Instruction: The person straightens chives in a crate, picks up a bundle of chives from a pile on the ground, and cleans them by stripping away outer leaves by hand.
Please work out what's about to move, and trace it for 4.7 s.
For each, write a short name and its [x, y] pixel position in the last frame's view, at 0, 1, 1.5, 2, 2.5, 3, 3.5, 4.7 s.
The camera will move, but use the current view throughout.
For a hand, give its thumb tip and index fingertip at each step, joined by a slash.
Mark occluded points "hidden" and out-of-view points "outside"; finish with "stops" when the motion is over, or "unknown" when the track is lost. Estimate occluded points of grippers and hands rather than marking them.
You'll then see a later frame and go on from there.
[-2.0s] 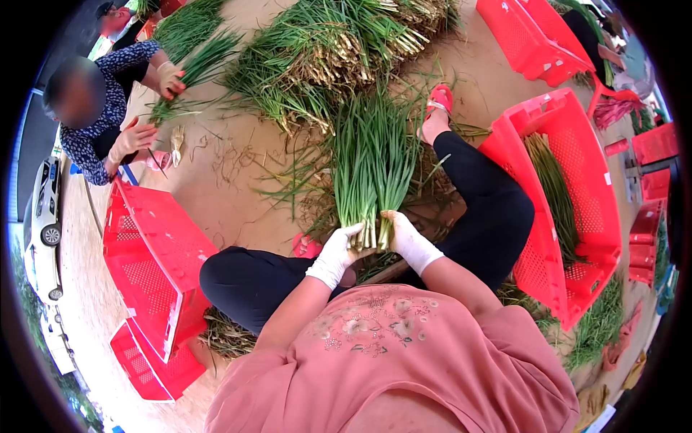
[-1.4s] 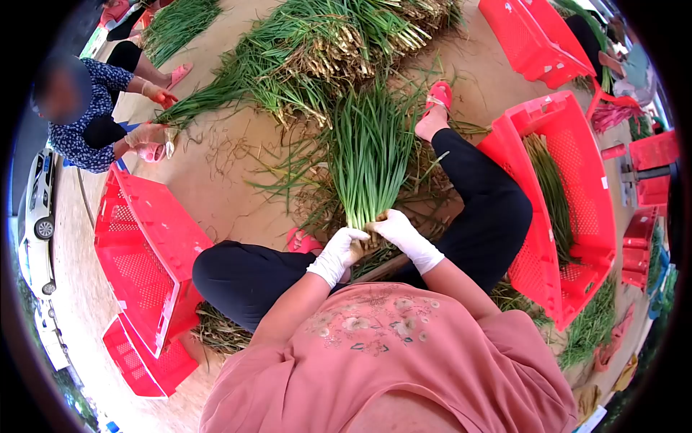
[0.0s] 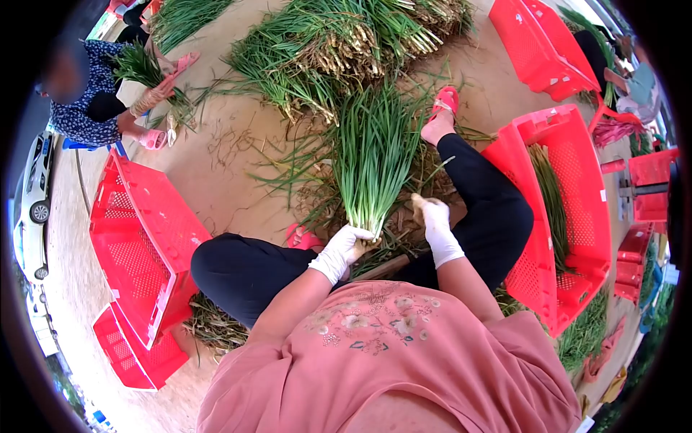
bundle of green chives: [372, 169] [368, 165] [371, 167] [378, 164] [388, 156] [395, 150] [381, 146] [310, 132]
left hand: [370, 236]/[375, 218] [379, 240]/[376, 219] [378, 242]/[373, 211] [372, 210]/[385, 212] [364, 228]/[348, 200] [386, 235]/[362, 208] [350, 236]/[346, 215] [284, 237]/[275, 215]
right hand: [423, 197]/[420, 196] [356, 207]/[359, 206] [379, 207]/[377, 212] [373, 229]/[373, 231] [416, 174]/[372, 171] [390, 180]/[372, 170] [416, 138]/[421, 131] [441, 160]/[441, 154]

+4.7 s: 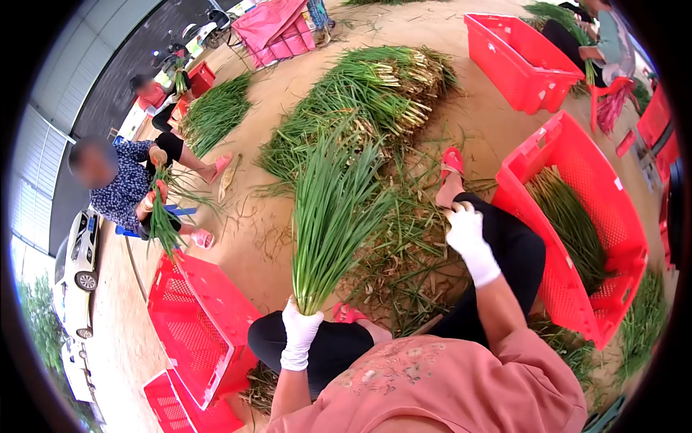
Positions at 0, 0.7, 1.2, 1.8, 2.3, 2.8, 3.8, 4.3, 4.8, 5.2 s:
bundle of green chives: [328, 227] [343, 228] [397, 238] [397, 243] [397, 243] [395, 245] [395, 244] [394, 246] [391, 242] [393, 239]
left hand: [319, 309]/[310, 293] [340, 307]/[331, 292] [401, 291]/[401, 290] [390, 288]/[400, 288] [389, 288]/[397, 287] [395, 292]/[399, 291] [399, 292]/[406, 291] [401, 296]/[403, 293] [402, 290]/[405, 288] [405, 287]/[408, 287]
right hand: [440, 224]/[440, 218] [468, 181]/[465, 191] [392, 283]/[389, 281] [399, 279]/[401, 278] [410, 276]/[408, 277] [411, 274]/[408, 274] [404, 272]/[400, 273] [405, 272]/[402, 272] [401, 282]/[403, 283] [408, 279]/[405, 278]

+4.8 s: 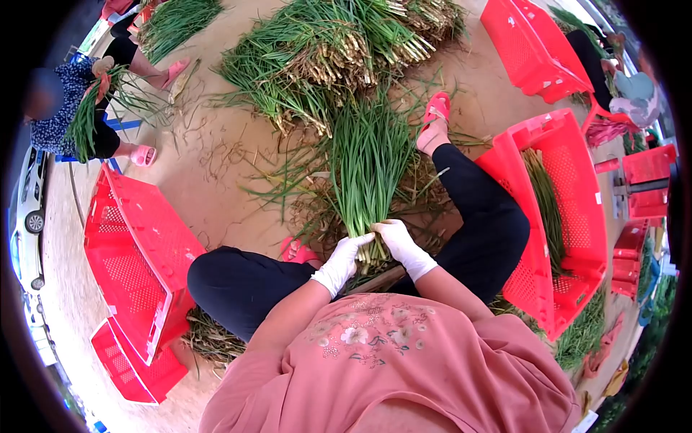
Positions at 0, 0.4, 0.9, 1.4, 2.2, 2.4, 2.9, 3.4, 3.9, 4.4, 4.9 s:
bundle of green chives: [365, 179] [367, 175] [365, 174] [362, 171] [367, 183] [365, 183] [364, 180] [381, 173] [380, 175] [373, 161] [338, 162]
left hand: [371, 236]/[373, 234] [373, 234]/[376, 233] [367, 232]/[371, 232] [361, 234]/[365, 226] [353, 234]/[362, 234] [353, 236]/[362, 235] [360, 241]/[367, 240] [374, 261]/[335, 226] [364, 267]/[356, 241] [308, 275]/[300, 244] [291, 281]/[280, 249]
right hand: [371, 227]/[370, 227] [378, 224]/[374, 222] [392, 220]/[389, 221] [382, 217]/[379, 221] [368, 237]/[369, 238] [379, 225]/[374, 223] [372, 214]/[359, 223] [357, 228]/[351, 226] [377, 199]/[357, 193] [468, 137]/[462, 133] [419, 129]/[423, 123]

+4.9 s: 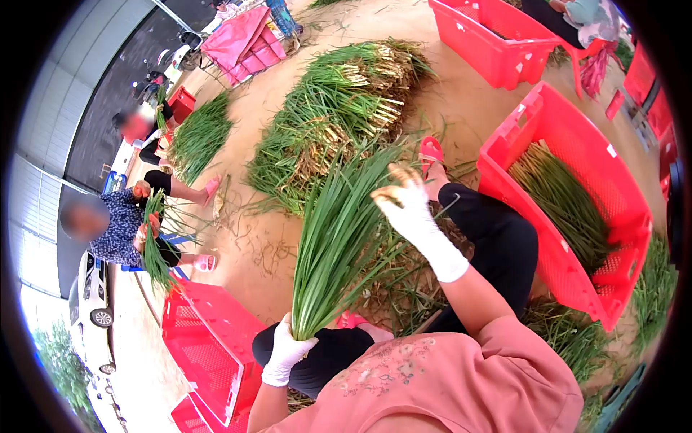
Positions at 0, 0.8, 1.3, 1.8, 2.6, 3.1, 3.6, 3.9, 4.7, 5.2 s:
bundle of green chives: [333, 247] [322, 264] [313, 299] [317, 305] [324, 301] [321, 304] [321, 307] stops
left hand: [316, 339]/[306, 318] [289, 358]/[278, 344] [275, 389]/[261, 375] [274, 383]/[259, 368] [275, 384]/[260, 370] [272, 383]/[259, 368] stops
right hand: [381, 201]/[382, 195] [434, 193]/[436, 189] [460, 177]/[448, 176] [346, 231]/[342, 229] [370, 200]/[380, 201] [338, 231]/[342, 231] [338, 218]/[334, 218] [317, 217]/[317, 209] [299, 243]/[295, 244] [323, 217]/[331, 203]

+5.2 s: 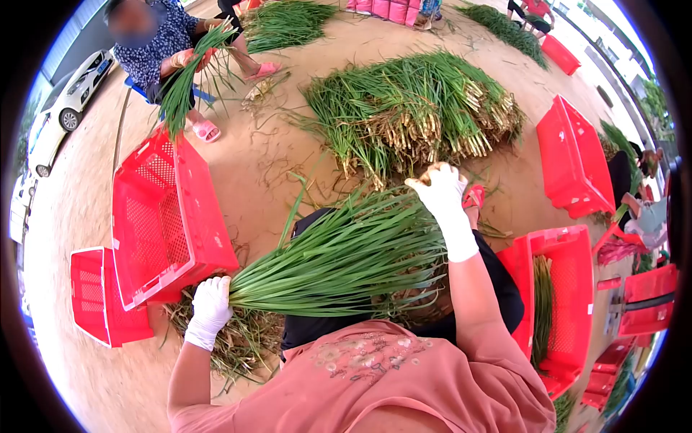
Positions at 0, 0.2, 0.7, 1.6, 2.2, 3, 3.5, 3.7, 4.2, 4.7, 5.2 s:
bundle of green chives: [329, 263] [326, 267] [333, 259] [335, 253] [333, 251] [329, 249] stops
right hand: [409, 187]/[421, 181] [367, 223]/[366, 216] [480, 224]/[480, 219] [448, 189]/[453, 186] [484, 212]/[479, 223] [441, 230]/[449, 223] [436, 230]/[438, 227] [458, 226]/[459, 223] [431, 213]/[431, 209] [465, 214]/[472, 212] [437, 225]/[438, 221]

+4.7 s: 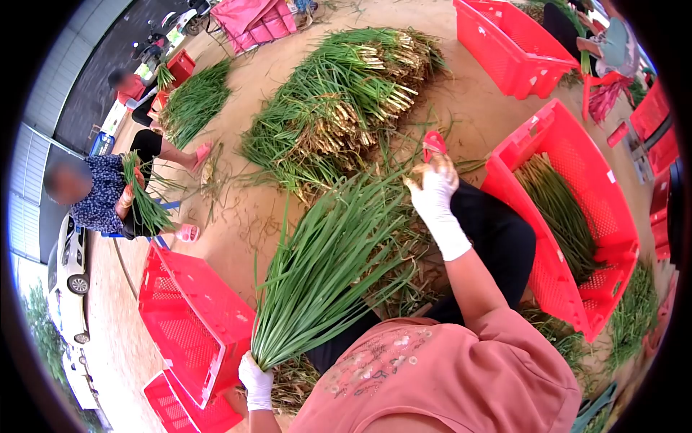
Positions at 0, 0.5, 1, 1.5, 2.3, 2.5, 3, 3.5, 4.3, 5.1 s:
right hand: [406, 180]/[413, 173] [383, 209]/[383, 204] [413, 202]/[414, 204] [403, 200]/[398, 201] [384, 189]/[386, 185] [385, 196]/[379, 194] [391, 185]/[394, 185] [414, 240]/[406, 253] [386, 252]/[386, 247] [403, 229]/[405, 228]

